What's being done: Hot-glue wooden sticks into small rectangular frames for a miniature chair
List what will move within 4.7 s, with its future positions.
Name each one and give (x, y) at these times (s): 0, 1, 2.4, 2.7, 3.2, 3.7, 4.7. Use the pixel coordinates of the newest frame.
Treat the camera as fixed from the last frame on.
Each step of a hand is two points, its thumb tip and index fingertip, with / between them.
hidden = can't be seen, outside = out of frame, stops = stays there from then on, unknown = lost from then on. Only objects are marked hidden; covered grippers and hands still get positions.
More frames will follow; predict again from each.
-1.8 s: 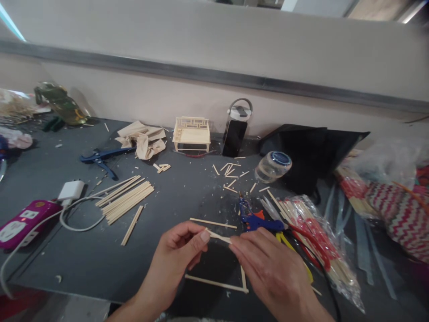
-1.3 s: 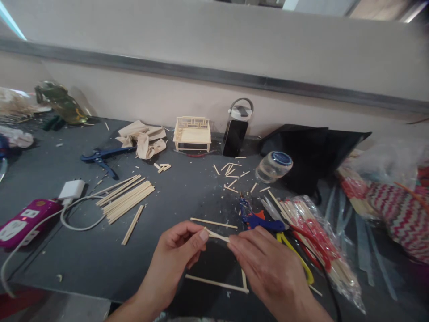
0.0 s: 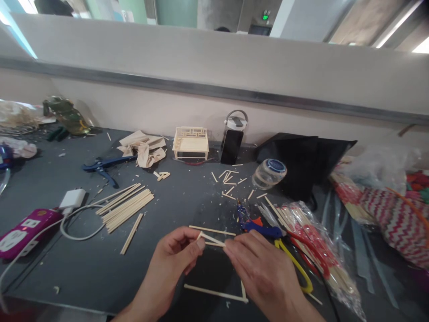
L-shaped wooden stick frame: (214, 240) (215, 240) (207, 224) (203, 218) (200, 212) stops
left hand: (207, 240)/(204, 242) (207, 241)/(203, 243) (194, 232)/(193, 226) (188, 228)/(187, 225) (184, 221)/(187, 220) (184, 218)/(188, 218) (187, 220)/(190, 218)
right hand: (234, 247)/(227, 255) (233, 247)/(227, 255) (217, 227)/(215, 235) (211, 220)/(211, 227) (206, 212)/(209, 219) stops

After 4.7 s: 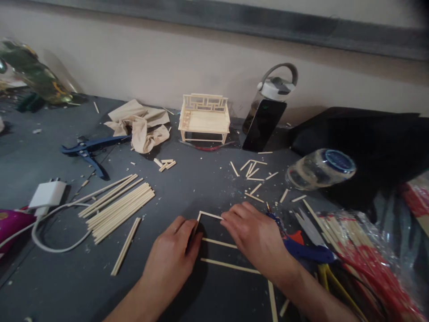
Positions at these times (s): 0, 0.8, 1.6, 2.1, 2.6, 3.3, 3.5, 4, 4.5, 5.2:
L-shaped wooden stick frame: (216, 216) (216, 218) (224, 222) stops
short wooden stick: (125, 246) (125, 246) (125, 246) (128, 235) (128, 228) outside outside (249, 240) (263, 262) (259, 266)
short wooden stick: (127, 247) (127, 247) (127, 247) (131, 237) (131, 231) outside outside (330, 301) hidden hidden
left hand: (197, 232)/(202, 228) (199, 233)/(201, 227) (119, 258)/(113, 259) (128, 252)/(124, 248) (124, 249)/(120, 256) outside outside (266, 242)/(253, 259) (264, 265)/(253, 286) (283, 277)/(269, 279)
right hand: (224, 219)/(228, 227) (223, 222)/(225, 225) (317, 311)/(295, 292) (330, 305)/(319, 285) (336, 308)/(324, 294) outside outside (324, 256)/(305, 269) (288, 259)/(274, 260) (294, 292)/(284, 292)

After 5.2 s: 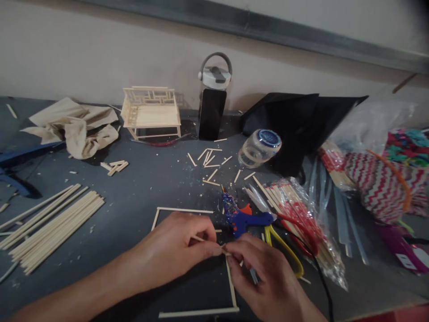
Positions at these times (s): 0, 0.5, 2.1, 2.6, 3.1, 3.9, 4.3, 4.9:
L-shaped wooden stick frame: (181, 210) (204, 211) (180, 211) (186, 211) (173, 201) (165, 193) (170, 190) (173, 188)
short wooden stick: (209, 244) (227, 220) (231, 224) (232, 222) (221, 210) (190, 198) stops
blue hot glue gun: (244, 219) (244, 219) (244, 219) (244, 219) (244, 219) (244, 219) (234, 216) (247, 204)
left hand: (221, 247)/(212, 253) (201, 212)/(205, 210) (153, 224)/(146, 236) (173, 210)/(173, 213) (159, 202)/(158, 209) (167, 193)/(164, 191) (168, 189)/(167, 192) (165, 188)/(166, 193)
right hand: (233, 257)/(225, 260) (242, 244)/(242, 255) (243, 246)/(245, 249) (244, 246)/(245, 253) (234, 231)/(235, 240) (204, 211)/(204, 219) (241, 212)/(232, 196) (256, 214)/(252, 184)

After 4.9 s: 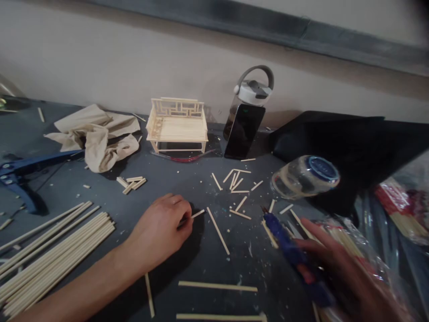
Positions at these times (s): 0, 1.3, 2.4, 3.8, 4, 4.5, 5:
blue hot glue gun: (292, 253) (251, 214) (251, 214) (259, 211) (258, 211) (263, 214) (286, 242)
left hand: (187, 217)/(188, 224) (192, 215)/(192, 219) (191, 215)/(191, 220) (195, 214)/(195, 218) stops
right hand: (311, 274)/(303, 228) (244, 219)/(237, 204) (243, 220)/(237, 205) (252, 215)/(253, 243) (249, 213)/(251, 241) (253, 221)/(246, 205) (288, 245)/(289, 205)

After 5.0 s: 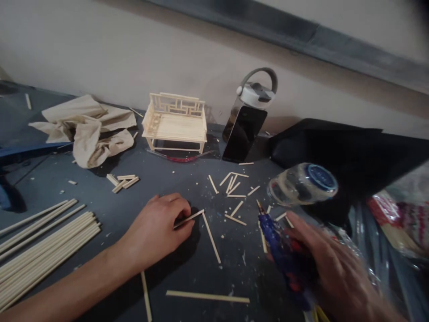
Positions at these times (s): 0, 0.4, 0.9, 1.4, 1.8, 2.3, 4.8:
L-shaped wooden stick frame: (186, 220) (175, 227) (179, 225) (184, 221) (187, 220) (201, 214) (203, 225)
short wooden stick: (211, 238) (211, 238) (211, 238) (210, 234) (211, 233) (216, 232) (218, 245)
blue hot glue gun: (283, 252) (298, 255) (292, 263) stops
left hand: (190, 220)/(188, 221) (180, 227)/(177, 226) (185, 225)/(183, 221) (191, 222)/(187, 222) (188, 221)/(188, 223) (204, 217)/(207, 220) (206, 228)/(210, 227)
right hand: (284, 256)/(287, 214) (313, 257)/(309, 214) (258, 270)/(263, 258) (215, 250)/(224, 262) (222, 247)/(225, 262) (231, 251)/(235, 270) unknown

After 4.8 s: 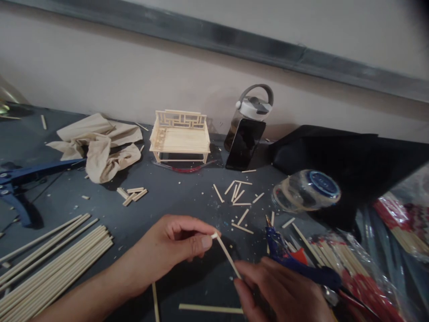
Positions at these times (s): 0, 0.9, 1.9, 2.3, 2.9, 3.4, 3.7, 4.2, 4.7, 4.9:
L-shaped wooden stick frame: (212, 236) (203, 226) (194, 232) (175, 244) (177, 241) stops
short wooden stick: (229, 256) (220, 242) (220, 247) (219, 247) (221, 251) stops
left hand: (216, 239)/(219, 237) (203, 231)/(207, 226) (190, 234)/(195, 225) (146, 262)/(149, 248) (149, 261)/(152, 259) (147, 261)/(150, 262) (146, 260)/(150, 261) (147, 258)/(150, 257) (150, 316)/outside (156, 319)/outside

